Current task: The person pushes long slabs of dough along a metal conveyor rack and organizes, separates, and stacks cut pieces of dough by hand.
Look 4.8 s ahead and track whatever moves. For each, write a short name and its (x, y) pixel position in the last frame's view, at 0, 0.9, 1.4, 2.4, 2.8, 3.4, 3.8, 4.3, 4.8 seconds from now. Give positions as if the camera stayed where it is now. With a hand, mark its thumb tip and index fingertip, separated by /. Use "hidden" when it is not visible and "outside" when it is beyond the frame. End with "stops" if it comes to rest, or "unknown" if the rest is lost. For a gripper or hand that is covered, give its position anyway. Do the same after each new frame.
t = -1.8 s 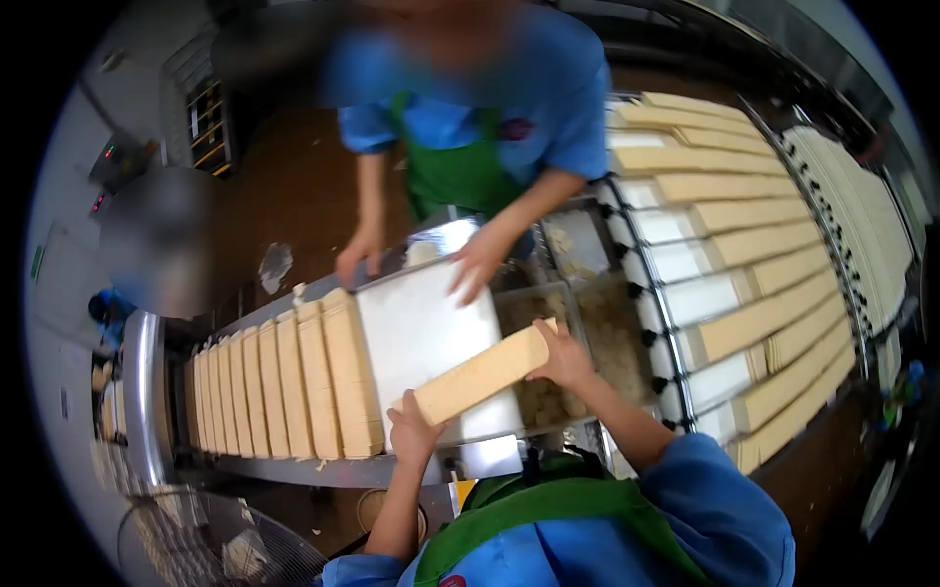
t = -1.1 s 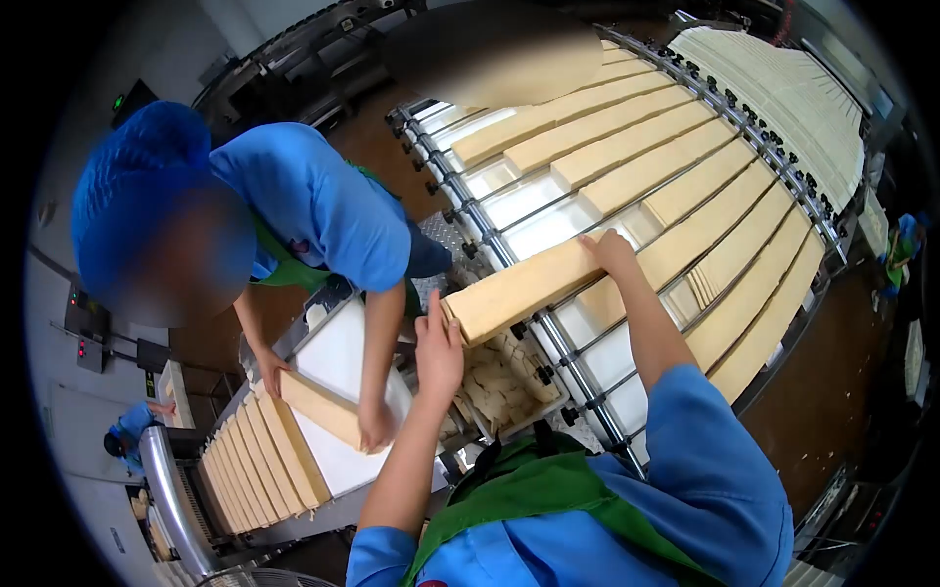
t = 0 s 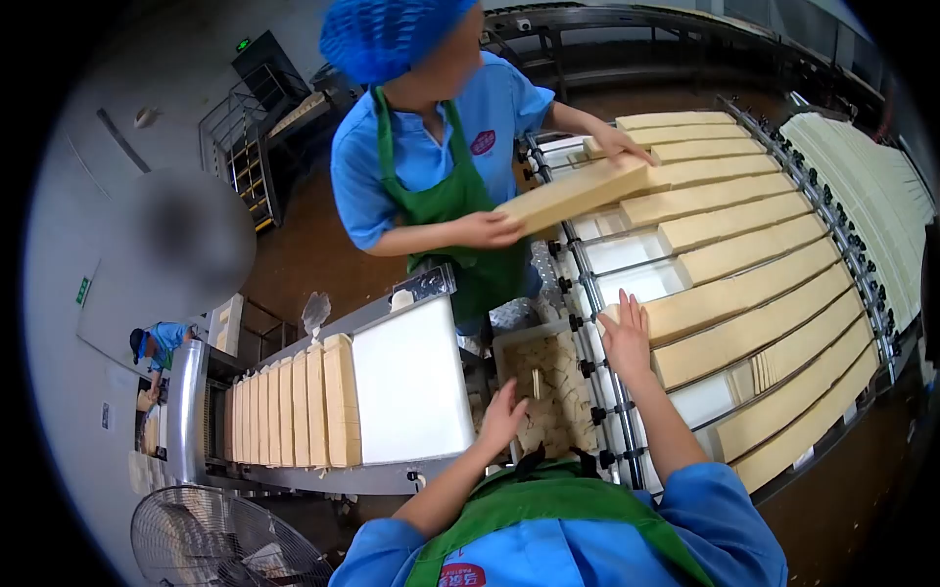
long dough slab: (690, 307) (675, 318) stops
long dough slab: (341, 399) (341, 399) (341, 399) (377, 397) (419, 409) (547, 417) (644, 425) (679, 413) (695, 408)
left hand: (523, 401)/(512, 380) (449, 450)/(441, 436) (382, 467)/(364, 461) (377, 454)/(348, 440) (389, 449)/(361, 422) (480, 454)/(465, 412) (576, 458)/(578, 419) (608, 448)/(613, 406) (622, 439)/(632, 397)
right hand: (605, 334)/(602, 315) (616, 338)/(611, 325) (555, 345)/(553, 319) (360, 353)/(357, 334) (436, 396)/(445, 352) (605, 430)/(633, 370) (714, 372)/(730, 388) (743, 373)/(759, 376) (708, 385)/(742, 367)

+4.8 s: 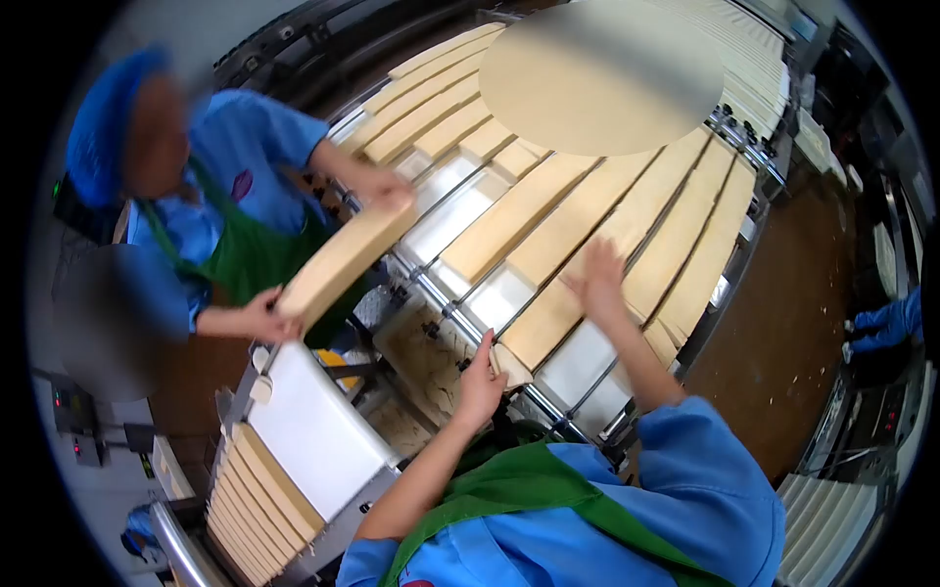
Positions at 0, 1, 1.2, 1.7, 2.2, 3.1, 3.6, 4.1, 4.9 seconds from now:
long dough slab: (560, 307) (592, 247) stops
long dough slab: (279, 478) (290, 458) (291, 455) (309, 443) (343, 442) (403, 257) (447, 225) (472, 198) (466, 198)
small cut dough piece: hidden hidden hidden hidden hidden hidden (384, 269) (373, 301) hidden
left hand: (500, 375)/(485, 331) (315, 508)/(304, 516) (314, 506)/(303, 512) (321, 506)/(295, 509) (326, 493)/(292, 484) (331, 299)/(321, 278) (382, 269)/(368, 237) (371, 303)/(350, 286) (406, 448)/(398, 443)
right hand: (563, 278)/(591, 243) (312, 454)/(290, 428) (274, 453)/(253, 437) (258, 419)/(248, 404) (337, 440)/(309, 395) (437, 202)/(469, 195) (471, 186)/(498, 163) (395, 245)/(394, 216) (391, 257)/(384, 251)

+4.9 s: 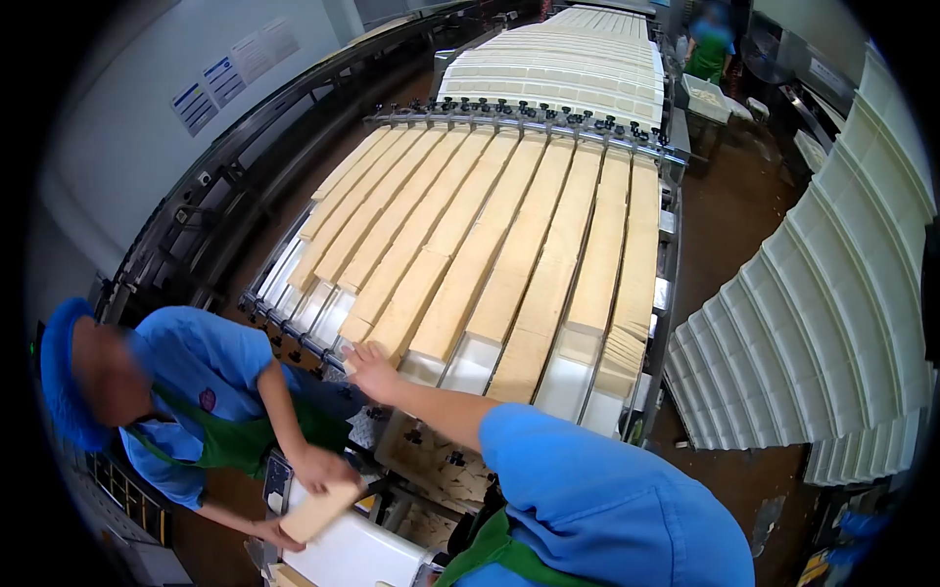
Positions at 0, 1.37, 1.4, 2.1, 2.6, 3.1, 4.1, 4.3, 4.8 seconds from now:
long dough slab: hidden outside outside outside (361, 568) (430, 519) (565, 387) (564, 392) (553, 357)
left hand: (435, 542)/(426, 540) outside outside outside outside (429, 580)/(380, 569) (537, 486)/(506, 460) (533, 490)/(503, 463) (458, 538)/(416, 527)
right hand: (356, 382)/(349, 379) (351, 453)/(330, 442) (349, 469)/(328, 459) (295, 575)/(277, 563) (376, 554)/(333, 522) (469, 493)/(436, 443) (537, 466)/(543, 416) (537, 477)/(534, 433) (509, 405)/(505, 365)

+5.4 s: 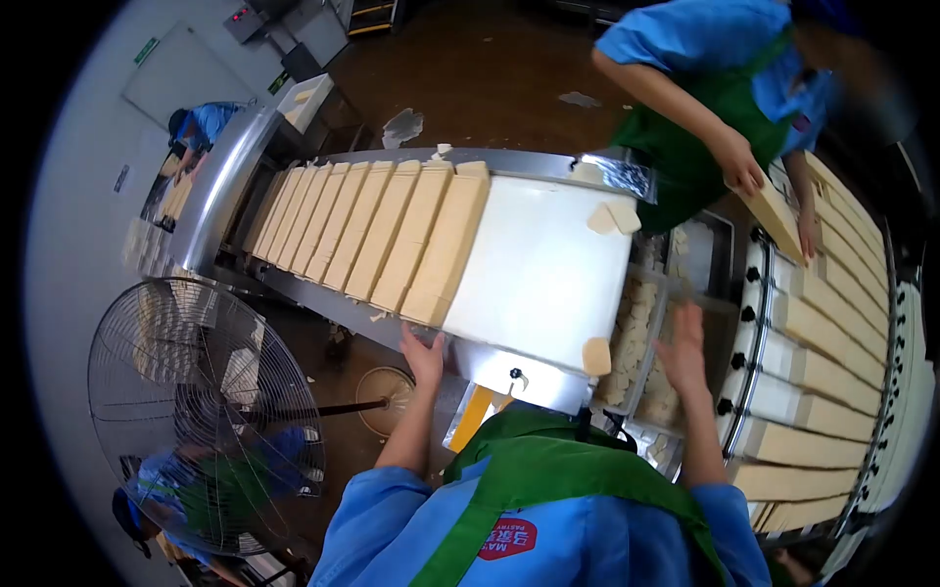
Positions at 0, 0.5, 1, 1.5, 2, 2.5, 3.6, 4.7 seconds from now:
long dough slab: (448, 242) (449, 231) (518, 257) (604, 333) (724, 529) (737, 539) (771, 549) (765, 561)
left hand: (439, 338)/(407, 322) (447, 318)/(414, 292) (459, 334)/(447, 285) (517, 345)/(504, 292) (655, 514)/(681, 468) (675, 534)/(700, 504) (689, 526)/(716, 497) (682, 520)/(701, 516)
right hand: (656, 345)/(680, 308) (470, 196)/(470, 165) (550, 213)/(568, 194) (631, 359)/(674, 319) (739, 529)/(760, 518) (772, 513)/(771, 518) (707, 539)/(739, 525) (702, 532)/(713, 521)

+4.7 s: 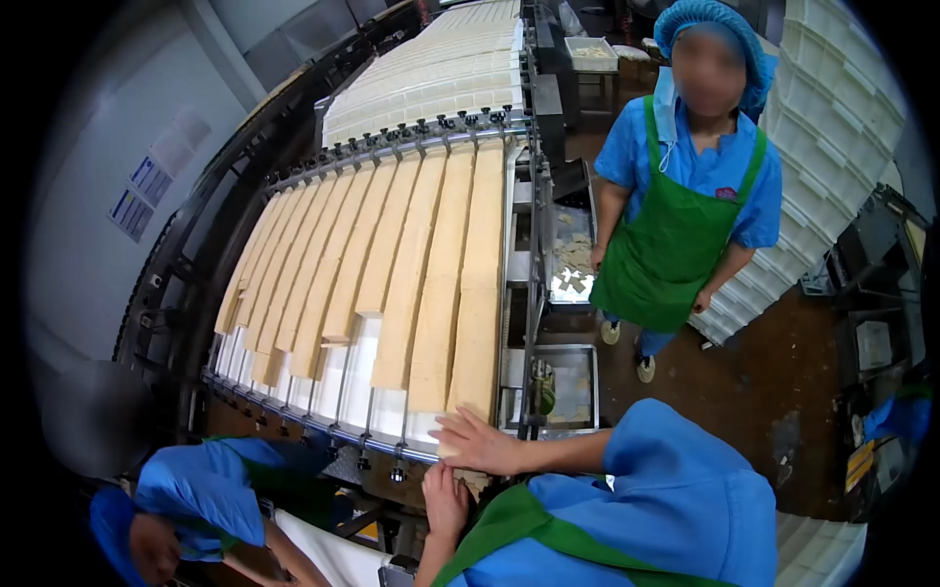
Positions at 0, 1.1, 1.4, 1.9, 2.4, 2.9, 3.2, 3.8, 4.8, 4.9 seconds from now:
long dough slab: (474, 360) (471, 339) stops
long dough slab: outside outside outside outside outside (292, 519) (324, 434) (353, 362) (345, 366) (345, 366)
small cut dough piece: (468, 483) (381, 565) stops
left hand: (462, 483)/(451, 465) outside outside outside outside (338, 566)/(297, 558) (308, 500)/(291, 482) (344, 450)/(315, 431) (407, 565)/(402, 566) (407, 569)/(401, 571)
right hand: (464, 464)/(447, 458) (349, 583)/(333, 581) outside outside/(280, 580) (321, 566)/(293, 553) (330, 483)/(297, 450) (339, 390)/(344, 352) (336, 431)/(320, 422) (371, 484)/(369, 477) (367, 485)/(365, 477)

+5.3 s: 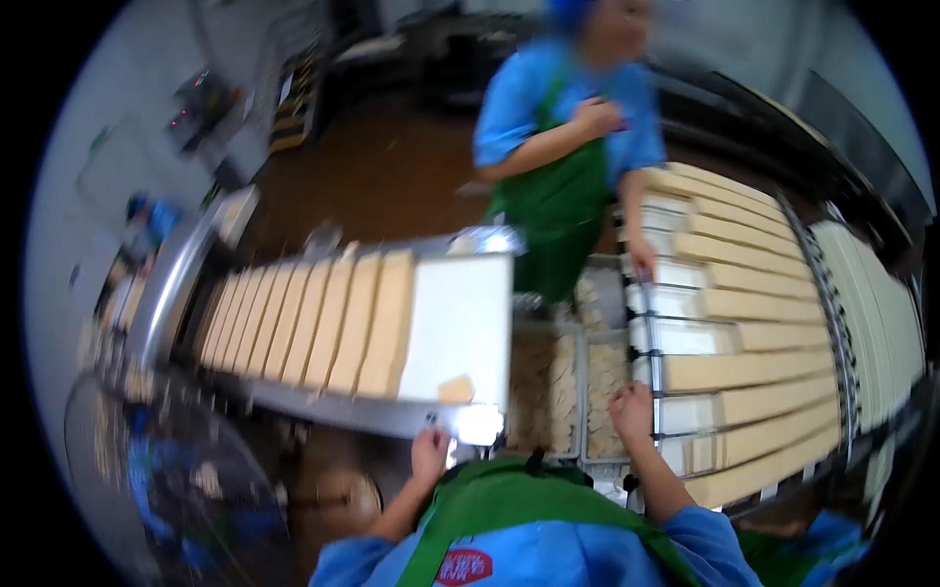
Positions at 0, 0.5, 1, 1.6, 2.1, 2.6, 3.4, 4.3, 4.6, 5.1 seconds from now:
long dough slab: (388, 323) (403, 324) (417, 329) (486, 357) (627, 331) (667, 337) (703, 338) (711, 336) stops
left hand: (446, 435)/(441, 439) (398, 386)/(365, 376) (405, 381)/(372, 361) (434, 381)/(422, 337) (591, 309)/(598, 285) (636, 326)/(642, 291) (660, 356)/(665, 318) (571, 436)/(570, 405) (548, 440)/(547, 414) (504, 448)/(501, 429)
right hand: (615, 403)/(620, 401) (436, 314)/(434, 285) (402, 274)/(405, 255) (529, 361)/(548, 314) (692, 321)/(706, 328) (706, 322)/(731, 329) (682, 352)/(711, 327) (714, 409)/(738, 397) (687, 344)/(713, 335) (677, 335)/(682, 338)

